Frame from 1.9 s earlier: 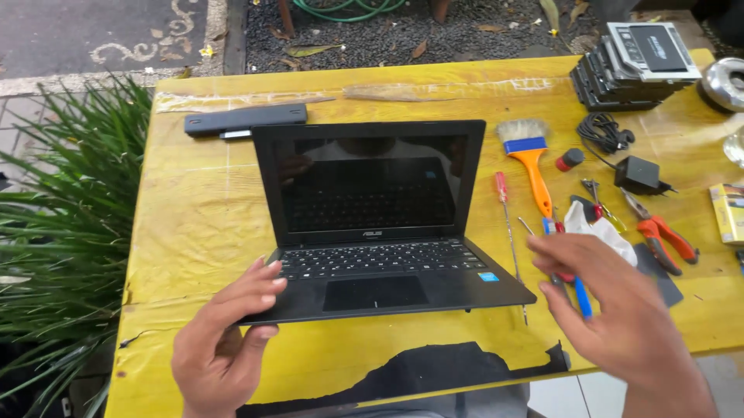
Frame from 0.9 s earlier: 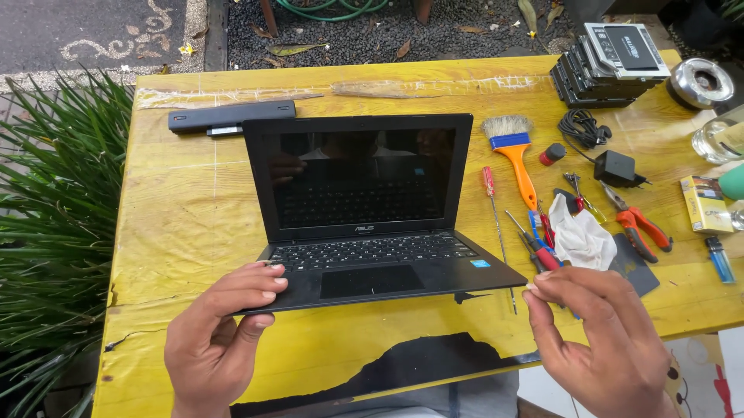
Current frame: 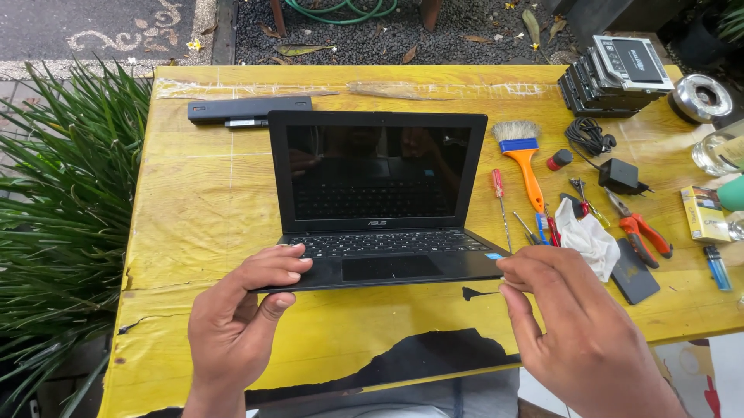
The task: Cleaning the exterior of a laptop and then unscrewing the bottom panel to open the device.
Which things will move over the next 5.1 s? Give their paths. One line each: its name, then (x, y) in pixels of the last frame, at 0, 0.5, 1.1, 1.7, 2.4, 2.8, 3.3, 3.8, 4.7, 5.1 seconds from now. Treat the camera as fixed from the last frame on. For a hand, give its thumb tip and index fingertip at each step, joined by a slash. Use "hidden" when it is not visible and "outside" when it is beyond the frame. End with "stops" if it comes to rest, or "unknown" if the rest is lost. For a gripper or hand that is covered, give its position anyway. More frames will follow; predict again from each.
black ASUS laptop: (377, 219) (376, 217) (369, 218) (369, 218) (369, 215) (380, 213) (383, 212) (384, 209) (384, 199) (386, 197)
left hand: (290, 288)/(295, 283) (288, 286)/(294, 281) (288, 285)/(288, 259) (256, 280)/(276, 252) (279, 286)/(282, 258) (281, 273)/(295, 267) (423, 266)/(393, 282) (430, 261)/(399, 280) (428, 254)/(396, 270) (428, 253)/(395, 265)
right hand: (505, 287)/(506, 268) (487, 293)/(493, 280) (375, 317)/(358, 277) (255, 319)/(248, 266) (286, 334)/(281, 315) (482, 269)/(491, 271) (483, 264)/(492, 267) (465, 269)/(491, 274) (467, 260)/(492, 258) (470, 260)/(496, 257)

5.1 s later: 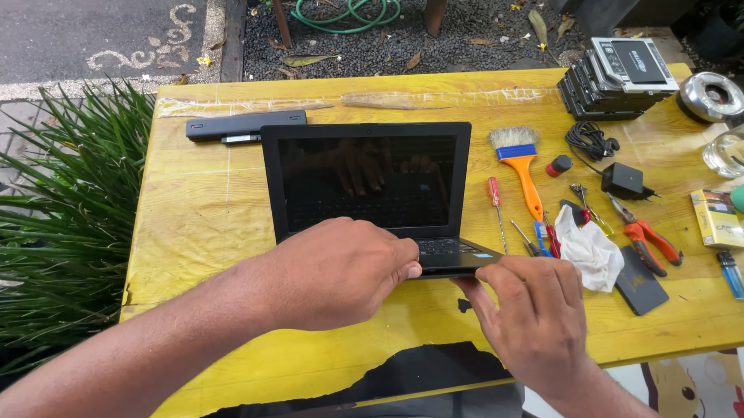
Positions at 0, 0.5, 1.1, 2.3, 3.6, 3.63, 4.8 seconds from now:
black ASUS laptop: (372, 215) (369, 215) (369, 218) (365, 236) (372, 244) stops
left hand: (414, 271)/(381, 283) (411, 269)/(380, 278) (392, 266)/(386, 274) (254, 308)/(252, 287) (248, 307)/(267, 278) (246, 309)/(267, 278) (253, 313)/(267, 276)
right hand: (459, 277)/(484, 275) (459, 274)/(485, 271) (461, 272)/(485, 273) (472, 298)/(489, 312) (475, 335)/(494, 331) (475, 336)/(496, 330) (472, 163)/(461, 120)

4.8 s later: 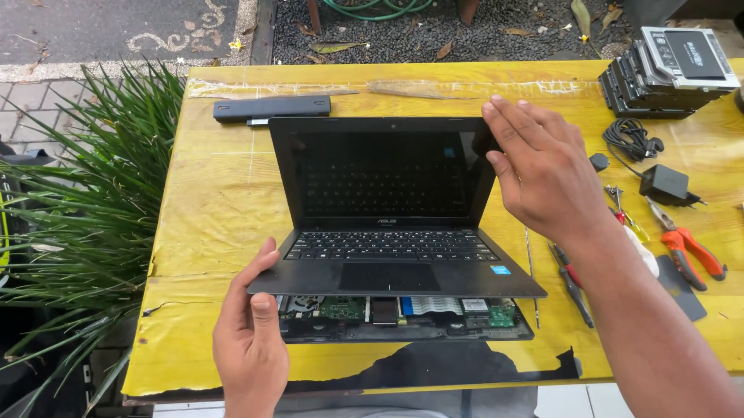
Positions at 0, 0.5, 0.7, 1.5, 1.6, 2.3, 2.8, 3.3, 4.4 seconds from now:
left hand: (260, 292)/(277, 257) (257, 280)/(277, 251) (258, 279)/(277, 249) (259, 274)/(273, 244) (259, 272)/(273, 244) (258, 254)/(272, 228) (267, 258)/(267, 230) (268, 274)/(260, 244) (322, 297)/(322, 317)
right hand: (493, 154)/(485, 109) (482, 145)/(475, 99) (481, 142)/(473, 99) (538, 190)/(526, 157) (544, 235)/(521, 203) (524, 316)/(532, 298) (528, 316)/(563, 271) (526, 308)/(543, 304) (527, 306)/(558, 260)

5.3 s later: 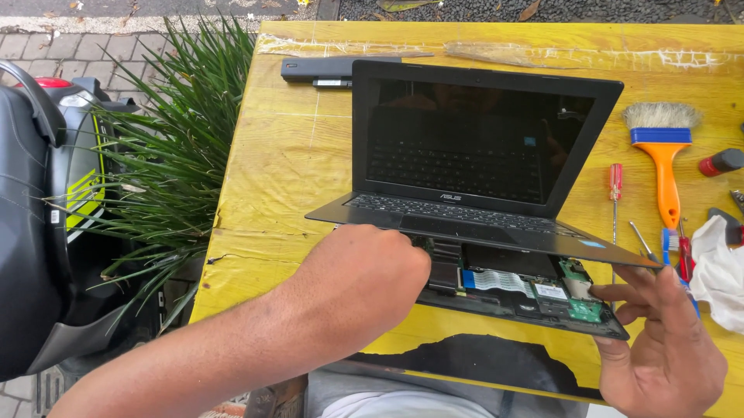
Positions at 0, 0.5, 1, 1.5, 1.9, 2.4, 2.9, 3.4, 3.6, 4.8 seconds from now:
left hand: (398, 265)/(391, 291) (402, 269)/(392, 291) (427, 278)/(405, 282) (425, 278)/(427, 260) (424, 274)/(425, 257) (418, 270)/(427, 254) (410, 271)/(402, 287) (384, 274)/(384, 291) (422, 280)/(413, 283) (419, 275)/(429, 285)
right hand: (602, 322)/(668, 269) (602, 329)/(666, 271) (604, 327)/(668, 269) (603, 322)/(666, 266) (602, 323)/(668, 268) (602, 323)/(666, 267) (602, 323)/(656, 269) (601, 324)/(655, 270) (600, 325)/(651, 272) (604, 318)/(647, 268)

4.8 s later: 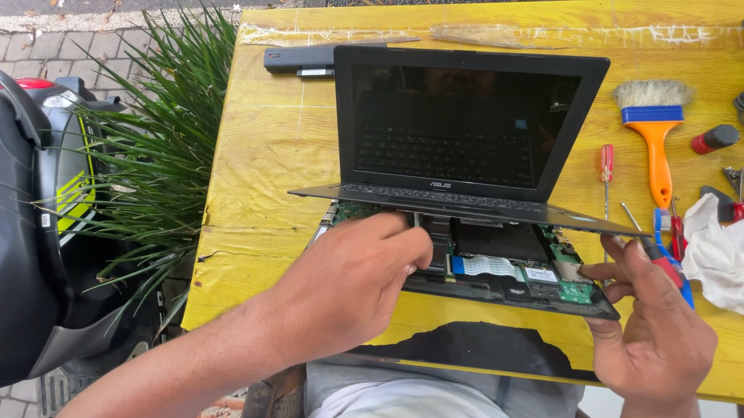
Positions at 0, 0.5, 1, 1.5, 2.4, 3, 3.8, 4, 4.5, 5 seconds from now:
left hand: (404, 263)/(414, 272) (419, 275)/(425, 289) (432, 274)/(431, 290) (358, 276)/(383, 260) (410, 256)/(380, 247) (406, 255)/(366, 270) (372, 259)/(374, 280) (369, 260)/(372, 282) (367, 260)/(369, 283) (369, 266)/(374, 284)
right hand: (592, 300)/(634, 248) (591, 303)/(637, 250) (591, 304)/(635, 252) (591, 308)/(633, 255) (586, 310)/(624, 256) (586, 310)/(627, 256) (592, 316)/(644, 242) (591, 316)/(641, 242) (591, 314)/(643, 245) (583, 317)/(633, 247)

